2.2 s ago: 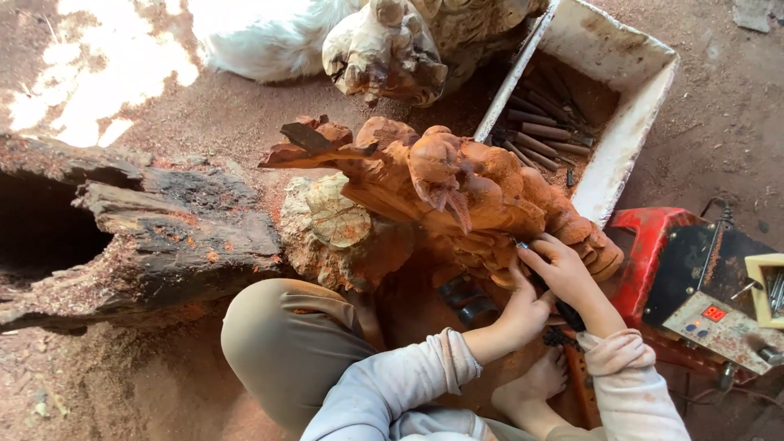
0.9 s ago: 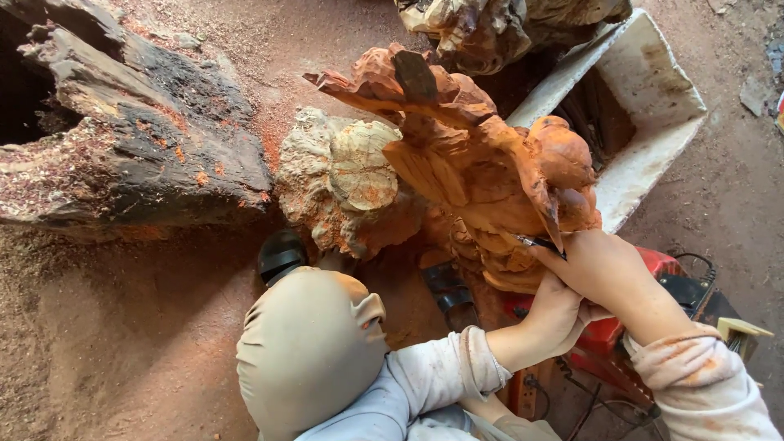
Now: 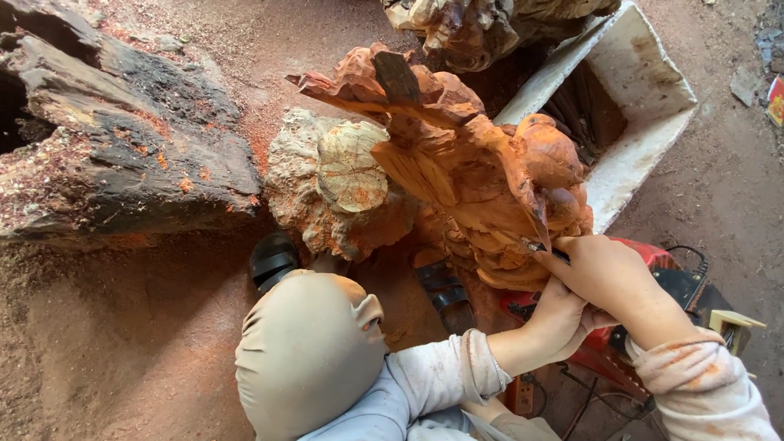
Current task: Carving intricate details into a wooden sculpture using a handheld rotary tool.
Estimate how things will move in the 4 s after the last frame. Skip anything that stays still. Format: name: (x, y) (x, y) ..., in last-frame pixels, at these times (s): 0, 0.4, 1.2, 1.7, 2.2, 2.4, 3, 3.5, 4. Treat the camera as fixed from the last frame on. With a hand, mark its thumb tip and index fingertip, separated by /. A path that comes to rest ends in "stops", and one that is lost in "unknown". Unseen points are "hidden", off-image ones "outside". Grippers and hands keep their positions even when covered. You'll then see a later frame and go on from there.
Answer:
black handheld rotary tool: (564, 257) (563, 262) (530, 287) (524, 286) (518, 347) (512, 354) (495, 357) stops
left hand: (600, 285)/(605, 273) (596, 288)/(600, 274) (537, 297)/(530, 267) (532, 298)/(522, 272) (530, 345)/(523, 343) (526, 352)/(517, 353) (505, 359)/(499, 356) stops
right hand: (545, 257)/(568, 266) (547, 263)/(561, 265) (522, 275)/(532, 274) (517, 279)/(526, 279) (577, 349)/(574, 346) (629, 358)/(626, 352) (698, 379)/(700, 377) (669, 373)/(669, 376) (466, 387)/(516, 362)

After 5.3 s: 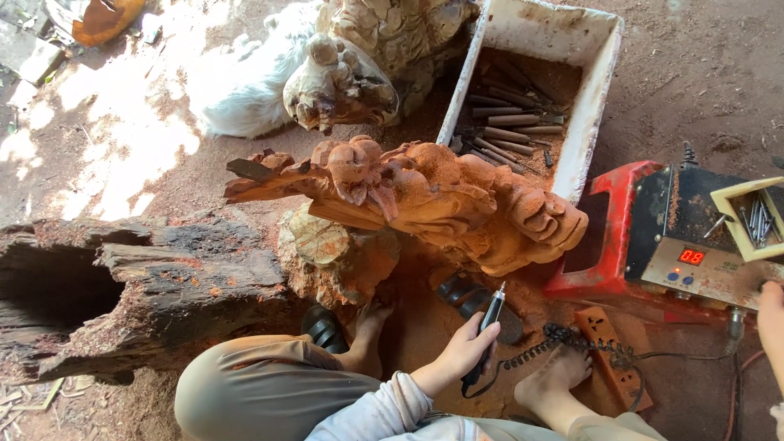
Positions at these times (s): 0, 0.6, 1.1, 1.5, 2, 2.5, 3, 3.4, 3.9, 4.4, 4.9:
black handheld rotary tool: (485, 332) (486, 330) (484, 331) (484, 330) (489, 326) (522, 289) (532, 267) (516, 226) (516, 219) (526, 220) (530, 220)
left hand: (496, 326)/(493, 331) (497, 324)/(493, 329) (495, 324)/(494, 329) (485, 322)/(495, 320) (489, 325)/(501, 309) (527, 287)/(524, 267) (535, 264)/(537, 248) (533, 243)/(525, 208) (533, 238)/(532, 206) (547, 237)/(545, 207) (550, 236)/(550, 205)
right hand: (529, 374)/(576, 339) (564, 389)/(615, 361) unknown

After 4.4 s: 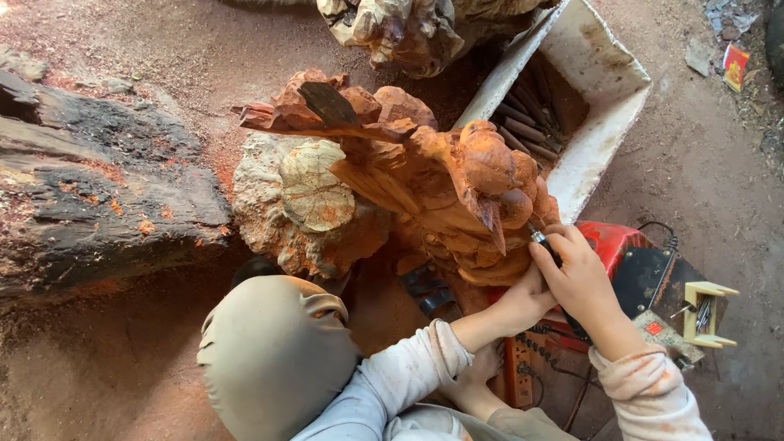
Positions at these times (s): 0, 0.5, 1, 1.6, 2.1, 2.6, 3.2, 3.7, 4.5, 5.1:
black handheld rotary tool: (556, 267) (558, 267) (554, 268) (544, 249) (531, 265) (510, 284) (505, 281) stops
left hand: (566, 289)/(563, 254) (569, 288)/(566, 254) (573, 290)/(566, 256) (565, 280)/(561, 248) (537, 272)/(535, 238) (515, 265)/(511, 248) (501, 255)/(502, 252) (505, 261)/(505, 256) (496, 261)/(495, 253) (509, 262)/(506, 262)
right hand: (532, 247)/(540, 250) (533, 245)/(540, 249) (531, 247)/(538, 251) (522, 235)/(532, 237) (523, 238)/(519, 239) (514, 237)/(515, 249) (510, 237)/(508, 247) (506, 236)/(504, 244) (504, 238)/(501, 247) (514, 237)/(504, 246)

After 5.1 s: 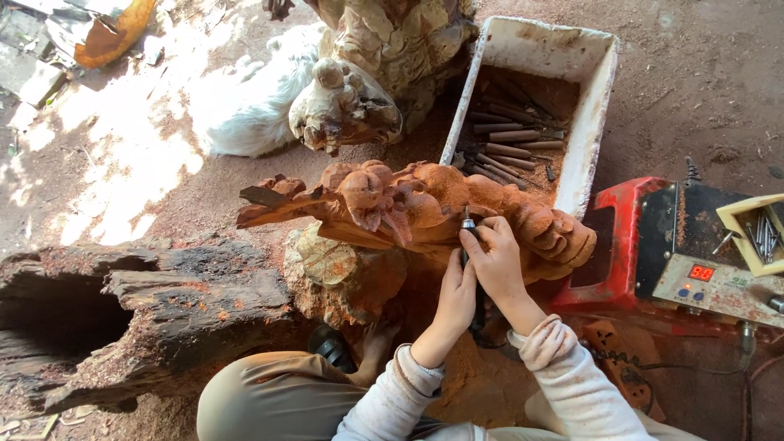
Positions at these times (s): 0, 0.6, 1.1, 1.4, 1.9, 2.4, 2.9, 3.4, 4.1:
black handheld rotary tool: (473, 272) (476, 272) (487, 276) (479, 277) (504, 277) (512, 270) (515, 259) (514, 255) (526, 244)
left hand: (469, 255)/(479, 255) (469, 258)/(469, 247) (479, 258)/(492, 250) (471, 261)/(477, 244) (506, 268)/(493, 250) (506, 265)/(503, 245) (511, 263)/(508, 239) (511, 262)/(510, 237) (534, 255)/(534, 236)
right hand: (460, 232)/(465, 242) (461, 229)/(466, 240) (481, 233)/(486, 243) (465, 236)/(472, 244) (490, 239)/(497, 245) (490, 235)/(499, 239) (488, 234)/(499, 235) (487, 236)/(497, 236) (493, 239)/(504, 236)

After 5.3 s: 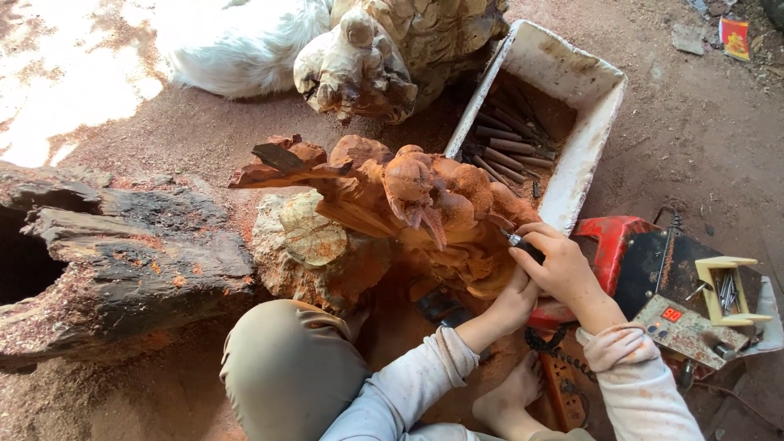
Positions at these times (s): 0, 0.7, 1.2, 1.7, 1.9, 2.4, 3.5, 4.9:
black handheld rotary tool: (539, 261) (543, 270) (516, 309) (489, 293) (490, 286) (492, 279) (476, 279) (446, 267)
left hand: (537, 274)/(543, 256) (547, 276)/(545, 256) (521, 297)/(516, 277) (485, 281)/(480, 267) (499, 285)/(488, 267) (509, 286)/(504, 255) (486, 287)/(479, 249) (448, 278)/(458, 242)
right hand: (513, 250)/(519, 249) (516, 248)/(522, 250) (504, 269)/(509, 276) (492, 256)/(486, 264) (496, 251)/(488, 263) (498, 246)/(488, 265) (479, 245)/(472, 257) (469, 244)/(440, 249)

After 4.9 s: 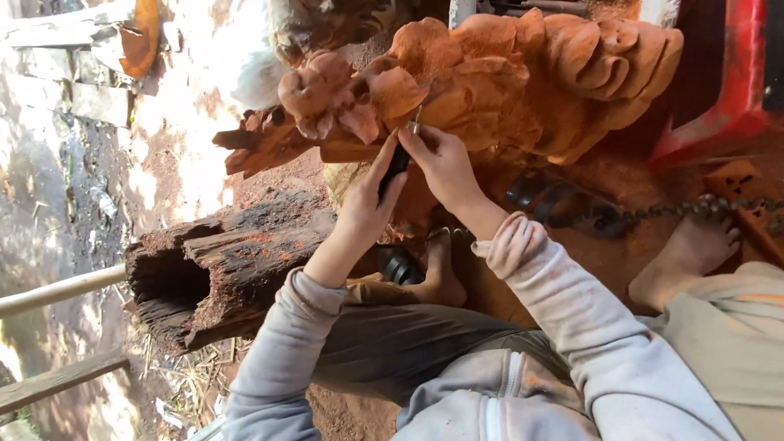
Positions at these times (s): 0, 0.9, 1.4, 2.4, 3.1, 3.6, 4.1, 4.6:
black handheld rotary tool: (397, 165) (390, 165) (398, 170) (401, 172) (405, 179) (408, 180) (403, 180) (382, 197)
left hand: (403, 176)/(394, 132) (400, 178)/(395, 131) (407, 187)/(398, 136) (409, 190)/(401, 139) (420, 192)/(399, 141) (424, 195)/(403, 139) (416, 197)/(404, 141) (386, 190)/(355, 160)
right hand: (395, 129)/(396, 147) (403, 132)/(388, 142) (407, 133)/(392, 144) (413, 138)/(393, 141) (417, 128)/(391, 137) (417, 133)/(394, 140) (420, 138)/(399, 140) (366, 161)/(371, 159)

